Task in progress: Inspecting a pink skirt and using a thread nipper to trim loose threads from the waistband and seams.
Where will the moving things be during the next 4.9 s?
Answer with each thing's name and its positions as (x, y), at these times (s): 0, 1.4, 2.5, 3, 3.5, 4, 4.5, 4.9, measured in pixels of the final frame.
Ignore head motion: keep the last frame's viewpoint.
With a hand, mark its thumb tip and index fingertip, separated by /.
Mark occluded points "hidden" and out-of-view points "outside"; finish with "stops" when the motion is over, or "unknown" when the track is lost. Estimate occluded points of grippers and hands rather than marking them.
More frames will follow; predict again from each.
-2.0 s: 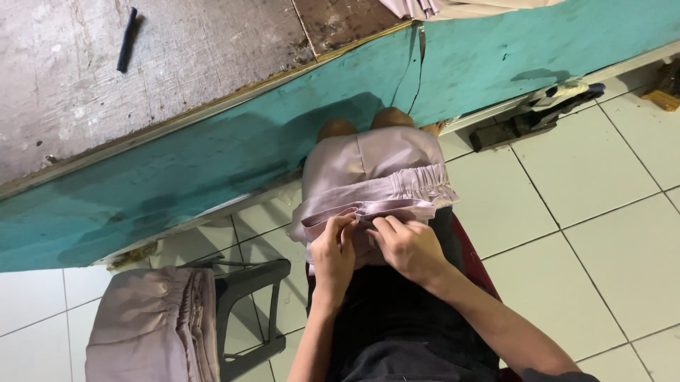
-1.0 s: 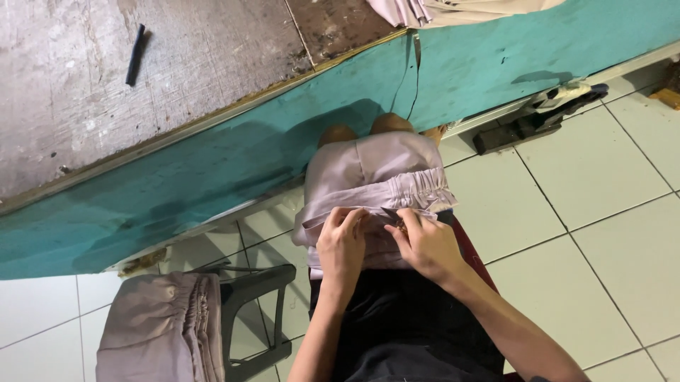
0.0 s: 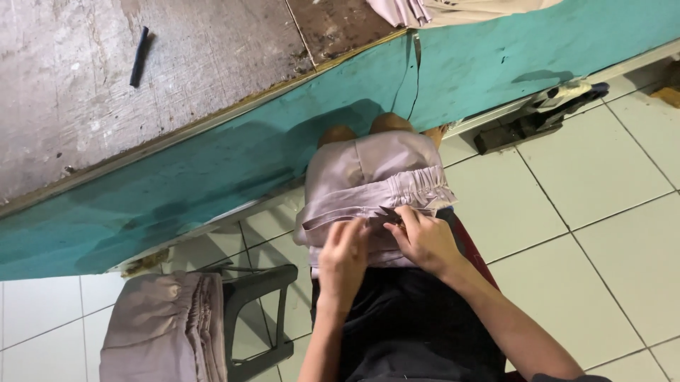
thread nipper: (391, 216) (380, 225) (403, 207) (405, 208) (400, 210) (399, 229) (384, 232) (385, 226)
right hand: (388, 226)/(396, 215) (386, 235)/(385, 224) (403, 218)/(409, 207) (402, 219)/(412, 206) (396, 221)/(407, 207) (397, 237)/(403, 220) (381, 241)/(387, 224) (383, 233)/(387, 219)

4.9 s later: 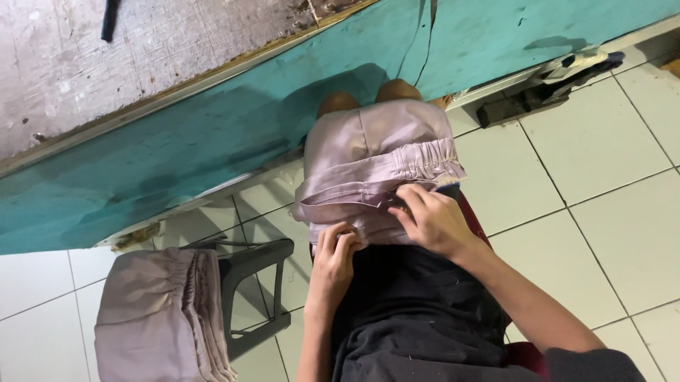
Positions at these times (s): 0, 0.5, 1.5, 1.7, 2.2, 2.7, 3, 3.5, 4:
thread nipper: (394, 203) (391, 205) (376, 228) (373, 231) (368, 236) (362, 231) (379, 223) (425, 229) (432, 216)
left hand: (357, 239)/(356, 243) (372, 233)/(353, 230) (351, 245)/(355, 243) (355, 246)/(357, 246) (356, 250)/(358, 252) (355, 252)/(357, 254) (379, 283)/(373, 275) (332, 246)/(330, 233) (330, 224)/(325, 224)
right hand: (391, 210)/(396, 195) (388, 225)/(389, 210) (381, 237)/(382, 223) (377, 238)/(379, 225) (371, 241)/(372, 227) (368, 235)/(373, 228) (376, 229)/(382, 219) (421, 235)/(416, 216) (421, 217)/(420, 209)

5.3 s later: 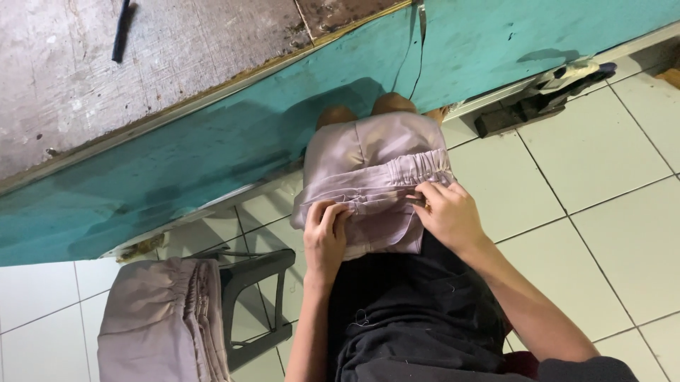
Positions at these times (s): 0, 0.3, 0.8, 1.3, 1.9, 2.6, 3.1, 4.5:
thread nipper: (419, 201) (384, 215) (358, 215) (402, 208) (402, 209) (382, 231) (372, 247) (417, 211)
left hand: (349, 208)/(346, 207) (344, 210)/(341, 211) (345, 212)/(338, 214) (303, 231)/(301, 226) (367, 247)/(368, 250) (363, 256)/(365, 258) (363, 257)/(363, 260) (314, 246)/(311, 244)
right hand: (411, 204)/(417, 195) (379, 228)/(383, 211) (357, 228)/(364, 218) (393, 216)/(400, 199) (396, 217)/(401, 201) (388, 239)/(386, 224) (374, 256)/(377, 247) (422, 212)/(414, 204)

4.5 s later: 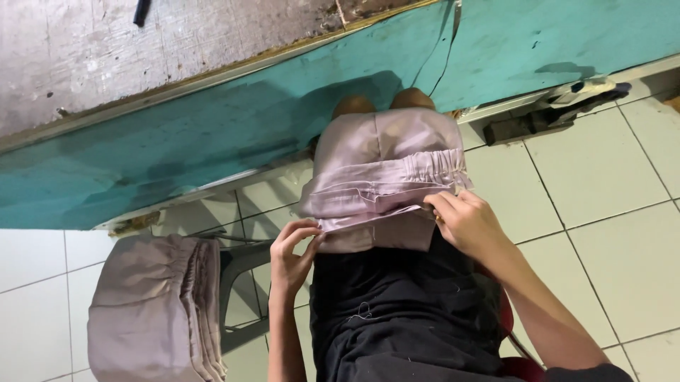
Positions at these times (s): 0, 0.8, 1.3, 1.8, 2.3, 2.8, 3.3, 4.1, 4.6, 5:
thread nipper: (430, 209) (433, 194) (432, 195) (423, 199) (381, 212) (381, 213) (421, 203) (451, 203) stops
left hand: (325, 233)/(323, 232) (391, 215)/(368, 190) (377, 200)/(377, 196) (365, 197)/(367, 199) (364, 202)/(365, 204) (361, 203)/(358, 207) (268, 208)/(261, 199) (310, 216)/(303, 198) (329, 212)/(316, 184) (320, 215)/(311, 191)
right hand: (435, 210)/(428, 202) (432, 195)/(428, 185) (429, 199)/(429, 183) (423, 203)/(427, 187) (382, 224)/(388, 210) (382, 216)/(387, 203) (412, 208)/(420, 187) (445, 210)/(442, 178) (441, 206)/(440, 192) (446, 210)/(442, 197)

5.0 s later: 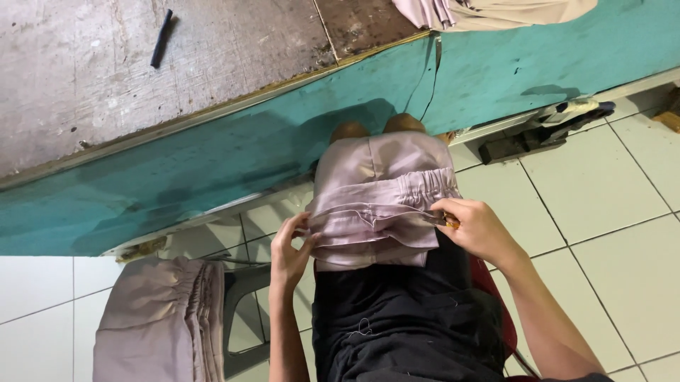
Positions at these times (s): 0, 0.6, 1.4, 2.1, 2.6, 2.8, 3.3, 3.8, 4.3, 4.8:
pink satin skirt: (382, 199) (382, 201) (391, 198) (372, 208) (365, 220) (365, 221) (349, 232) (97, 358) (120, 358) (118, 360)
thread nipper: (443, 221) (454, 231) (477, 243) (436, 205) (437, 198) (432, 198) (425, 194) (174, 230) (155, 262) (161, 248)
left hand: (319, 235)/(309, 212) (302, 265)/(316, 252) (340, 273)/(324, 252) (318, 224)/(309, 220) (317, 237)/(309, 246) (320, 242)/(318, 249) (309, 242)/(308, 242) outside outside outside
right hand: (438, 227)/(433, 215) (442, 236)/(433, 230) (460, 259)/(455, 242) (420, 215)/(435, 195) (415, 212)/(445, 210) (421, 210)/(431, 216) (398, 201)/(408, 200) (160, 259)/(155, 236) (155, 269)/(160, 264) (155, 256)/(168, 251)

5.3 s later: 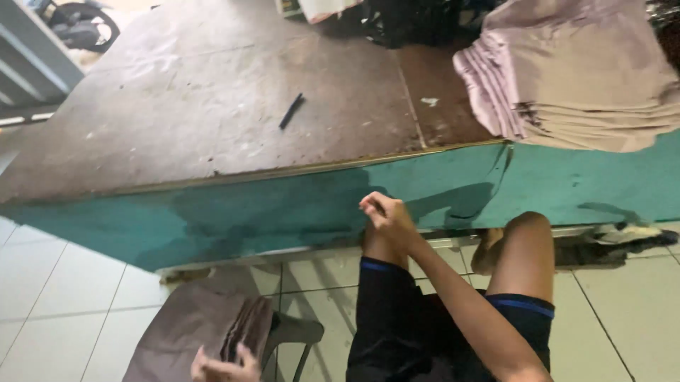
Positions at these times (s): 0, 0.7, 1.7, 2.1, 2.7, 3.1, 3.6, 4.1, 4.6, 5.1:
thread nipper: (378, 208) (494, 190) (468, 188) (457, 207) hidden hidden hidden (583, 256) (536, 222) (527, 211)
pink satin skirt: (584, 51) (588, 5) (567, 3) (568, 68) (551, 194) (485, 236) (441, 257) (451, 261) (456, 264) (456, 248)
left hand: (239, 346)/(201, 349) (494, 56)/(487, 59) (519, 39)/(508, 38) (516, 77)/(504, 68) (415, 131)/(446, 105) (388, 174)/(410, 163) (363, 209)/(381, 203) (380, 188)/(399, 190) (378, 212)/(364, 217) (373, 211)/(351, 196)
right hand: (363, 204)/(362, 208) (485, 181)/(478, 185) (458, 179)/(450, 186) (465, 173)/(455, 176) (555, 198)/(539, 240) (487, 259)/(463, 257) (505, 251)/(456, 247) (551, 244)/(544, 232) (527, 226)/(531, 213) (521, 215)/(527, 208)

